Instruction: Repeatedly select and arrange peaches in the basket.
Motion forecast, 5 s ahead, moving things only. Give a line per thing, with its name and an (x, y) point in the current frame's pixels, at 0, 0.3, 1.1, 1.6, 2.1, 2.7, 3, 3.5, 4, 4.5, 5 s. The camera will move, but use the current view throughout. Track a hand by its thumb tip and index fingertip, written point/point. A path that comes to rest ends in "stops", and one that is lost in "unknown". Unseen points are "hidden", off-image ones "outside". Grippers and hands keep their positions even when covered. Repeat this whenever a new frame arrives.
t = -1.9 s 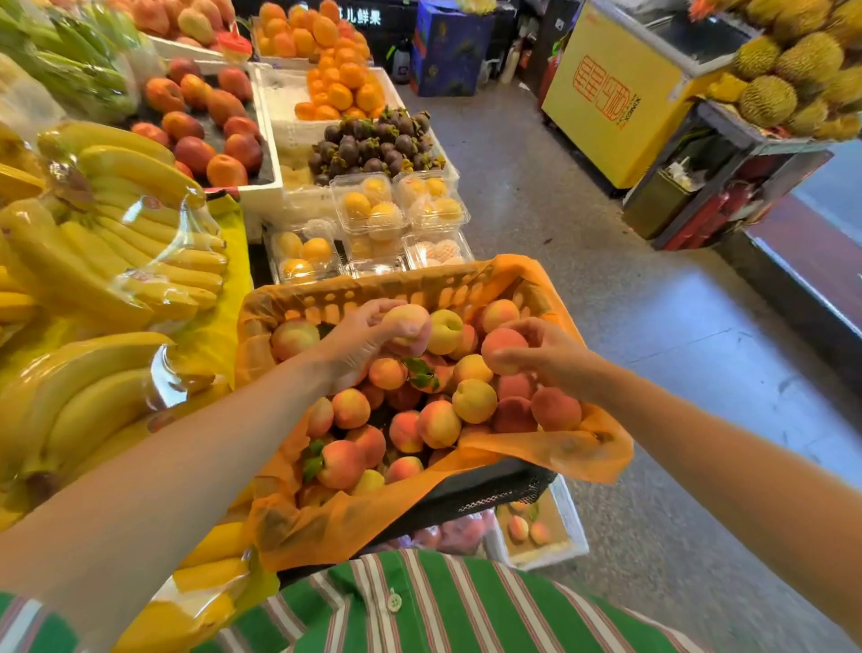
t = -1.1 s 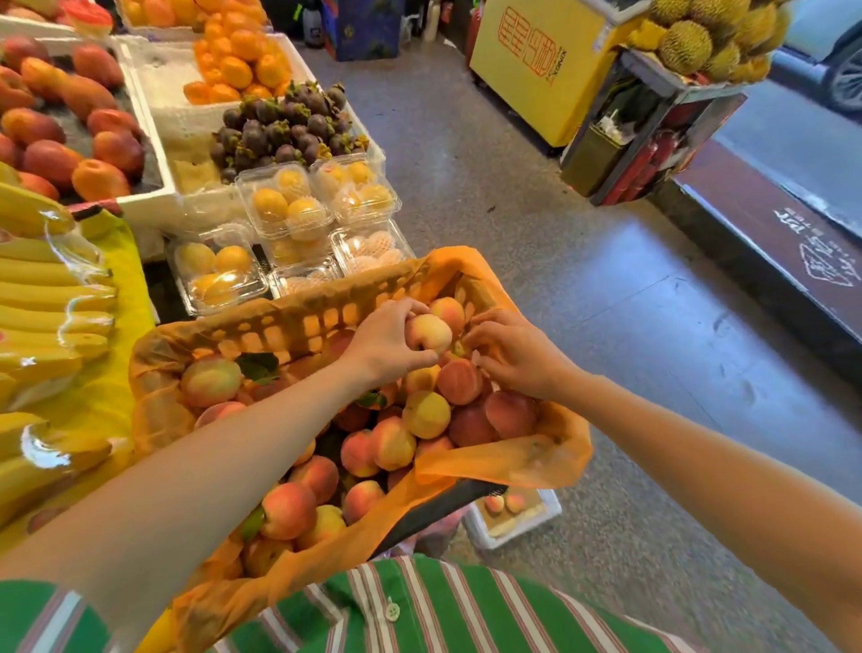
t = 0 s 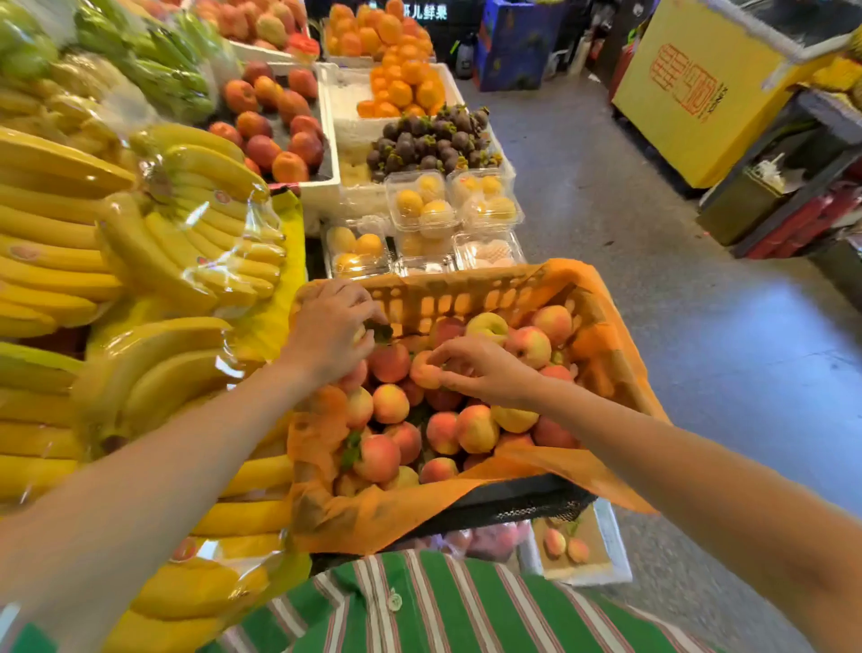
pink peach with a leaf: hidden hidden (398, 347) (327, 316) (304, 325) (389, 321) (458, 329) (513, 309) (521, 305) stops
dark red peach: (389, 361) (389, 361) (389, 361) (389, 361) (351, 369) (455, 349) (558, 348) (589, 358) stops
left hand: (369, 336)/(377, 324) (328, 365)/(329, 320) (360, 369)/(356, 323) (338, 335)/(319, 301) (319, 334)/(308, 331) (395, 301)/(410, 300) (481, 323)/(471, 303) (535, 319)/(510, 286) (531, 310)/(523, 281) (469, 380)/(471, 382) (379, 468)/(395, 447)
right hand: (434, 374)/(427, 361) (390, 372)/(394, 334) (390, 327)/(392, 333) (374, 344)/(371, 343) (344, 378)/(351, 353) (459, 341)/(442, 334) (547, 366)/(546, 332) (584, 372)/(581, 342) (582, 367)/(578, 340) (525, 366)/(518, 353) (473, 439)/(459, 420)

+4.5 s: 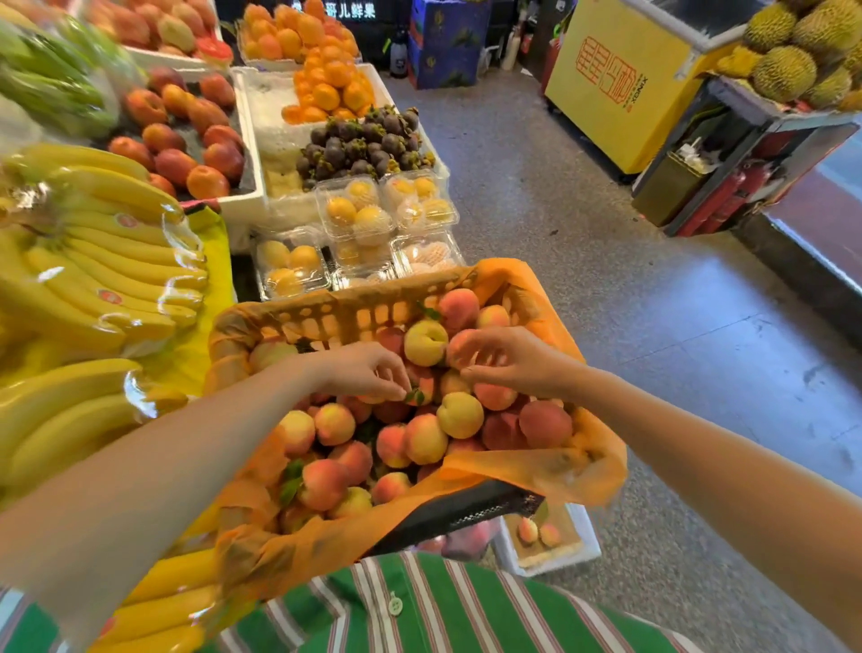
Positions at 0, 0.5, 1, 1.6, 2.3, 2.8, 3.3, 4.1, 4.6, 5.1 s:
pink and green leafy peach: (321, 483) (324, 483) (345, 459) (359, 372) (353, 358) (373, 364) (427, 326) (450, 317) stops
yellow-red peach: (424, 439) (423, 442) (424, 441) (421, 439) (404, 417) (432, 379) (510, 318) (494, 319) stops
left hand: (407, 393)/(411, 393) (324, 495)/(341, 470) (343, 478)/(368, 436) (349, 364)/(373, 365) (340, 337)/(345, 352) (366, 363)/(387, 347) (439, 326)/(433, 301) (459, 342)/(455, 288) (357, 311)/(352, 319) (264, 400)/(264, 371)
right hand: (461, 372)/(454, 360) (420, 451)/(406, 432) (431, 453)/(400, 421) (418, 462)/(403, 419) (401, 415)/(390, 398) (425, 386)/(418, 353) (504, 333)/(507, 297) (487, 341)/(490, 292) (414, 329)/(410, 319) (328, 443)/(318, 404)

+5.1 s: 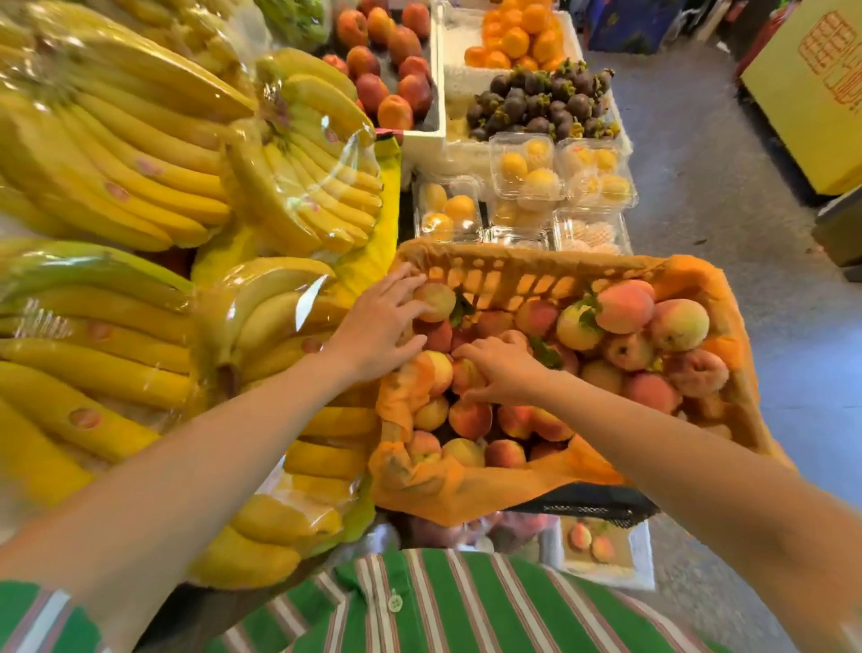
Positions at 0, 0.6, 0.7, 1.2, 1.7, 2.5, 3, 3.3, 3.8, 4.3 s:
orange-red peach: (467, 377) (491, 336) (496, 339) (435, 300) (411, 306) (539, 314) (565, 387) (583, 392) stops
yellow-orange peach: (434, 373) (434, 373) (434, 373) (434, 373) (439, 369) (629, 357) (644, 426) (628, 431) (619, 431) (618, 433)
left hand: (426, 336)/(428, 309) (458, 352)/(464, 303) (478, 367)/(484, 299) (452, 321)/(442, 293) (431, 297)/(425, 318) (553, 321)/(559, 297) (575, 413)/(579, 372) (593, 412)/(596, 369) (588, 396)/(593, 359) (533, 349)/(538, 350)
right hand: (460, 393)/(455, 353) (495, 334)/(485, 321) (503, 318)/(484, 326) (467, 340)/(462, 341) (434, 392)/(424, 353) (645, 332)/(593, 327) (628, 447)/(620, 394) (622, 449)/(608, 398) (616, 449)/(606, 401) (590, 409)/(583, 380)

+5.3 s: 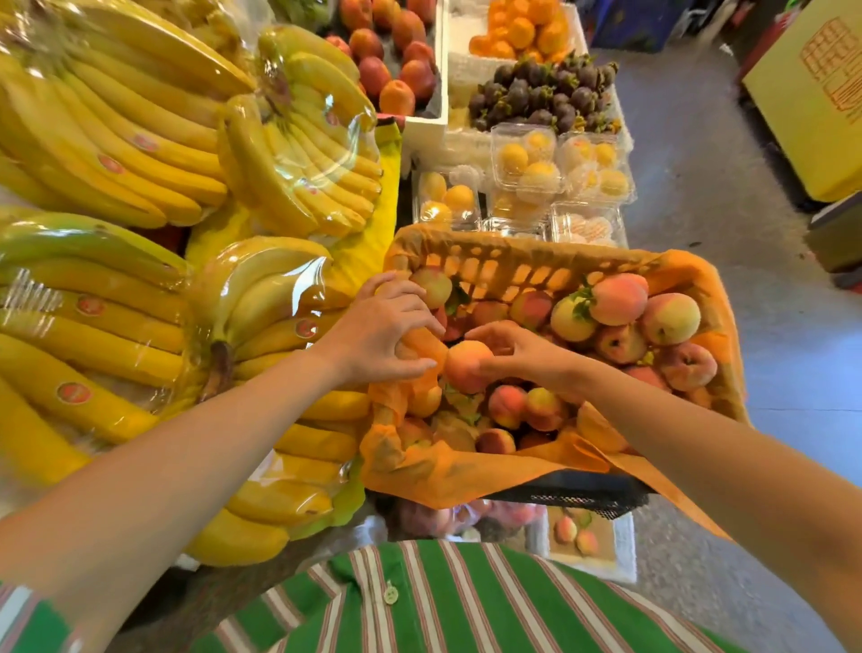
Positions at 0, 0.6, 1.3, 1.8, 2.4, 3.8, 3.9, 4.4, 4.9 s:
red and green peach: (469, 366) (456, 325) (422, 320) (443, 299) (501, 305) (632, 365) (635, 371) (622, 370) (623, 371)
yellow-green blushed peach: (454, 440) (454, 440) (454, 437) (498, 367) (569, 350) (730, 416) (725, 416) (711, 407) (712, 405)
left hand: (439, 361)/(440, 332) (469, 341)/(456, 297) (446, 346)/(432, 289) (459, 331)/(454, 264) (521, 326)/(524, 284) (635, 388)/(650, 342) (633, 391)/(652, 346) (618, 382)/(641, 341) (499, 271)/(488, 273)
right hand: (467, 367)/(463, 339) (473, 364)/(460, 308) (456, 446)/(466, 432) (506, 368)/(481, 346) (564, 337)/(543, 326) (706, 435)/(715, 392) (698, 433)/(711, 392) (691, 414)/(696, 377) (547, 331)/(539, 320)

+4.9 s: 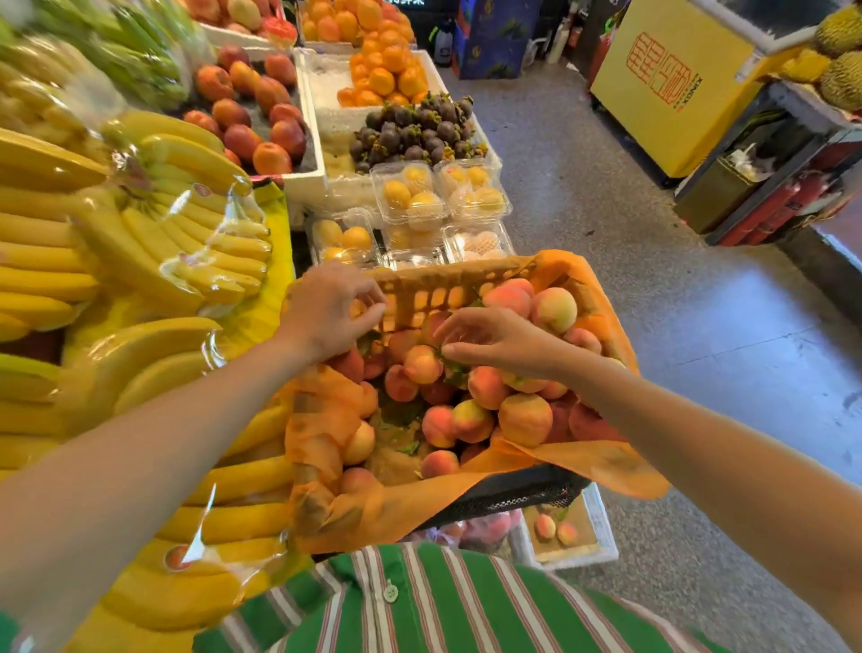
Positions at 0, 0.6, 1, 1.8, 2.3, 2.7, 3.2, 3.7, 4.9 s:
pale yellow peach: (356, 442) (357, 444) (365, 441) (346, 406) (333, 403) (332, 403) (352, 361) (409, 351) (460, 399)
rosy peach: (357, 482) (357, 482) (357, 482) (357, 482) (358, 480) (368, 465) (423, 373) (495, 344) (570, 411)
left hand: (387, 304)/(381, 307) (322, 369)/(335, 355) (324, 370)/(335, 355) (358, 435)/(365, 379) (348, 428)/(353, 377) (349, 429)/(353, 377) (376, 387)/(362, 324) (418, 338)/(433, 313) (466, 419)/(472, 375)
right hand: (443, 350)/(437, 340) (357, 432)/(363, 420) (356, 439)/(370, 427) (370, 420)/(368, 436) (353, 475)/(359, 474) (365, 471)/(363, 466) (428, 394)/(401, 355) (498, 314)/(469, 342) (561, 430)/(560, 392)

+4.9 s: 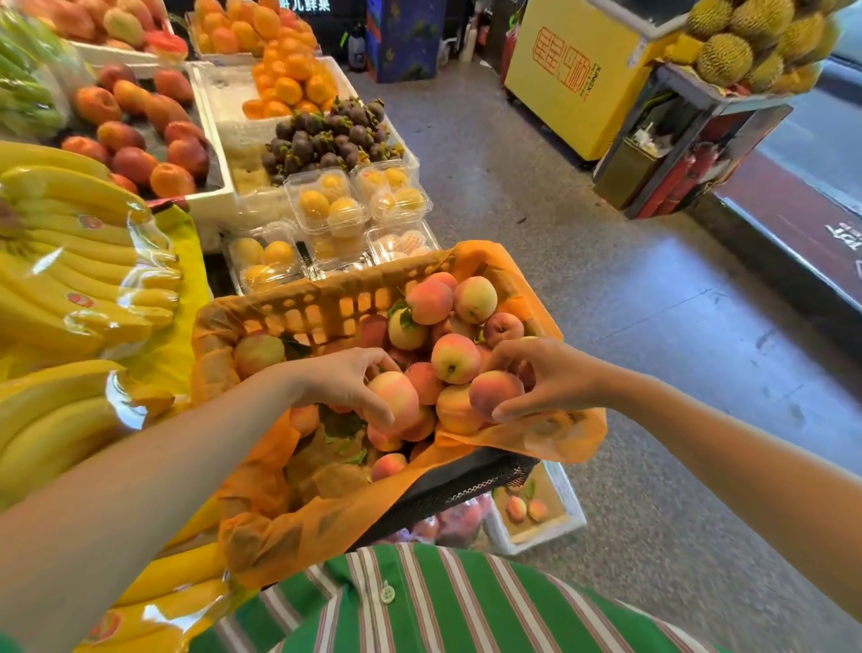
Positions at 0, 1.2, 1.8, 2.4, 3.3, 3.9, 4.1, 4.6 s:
pale yellow peach: (391, 400) (251, 401) (305, 422) (292, 468) stops
green-pink peach with leaves: (259, 354) (259, 354) (259, 354) (259, 354) (281, 357) (236, 389) stops
left hand: (400, 419)/(404, 375) (256, 400)/(263, 375) (279, 425)/(282, 403) (248, 413)/(235, 426) (283, 392)/(264, 332) (245, 391)/(241, 367) (245, 395)/(241, 367) (251, 399)/(246, 364)
right hand: (489, 413)/(485, 376) (349, 479)/(342, 456) (303, 406)/(301, 413) (297, 444)/(309, 431) (286, 334)/(271, 375) (290, 404)/(285, 378) (279, 402)/(277, 360) (279, 406)/(289, 367)

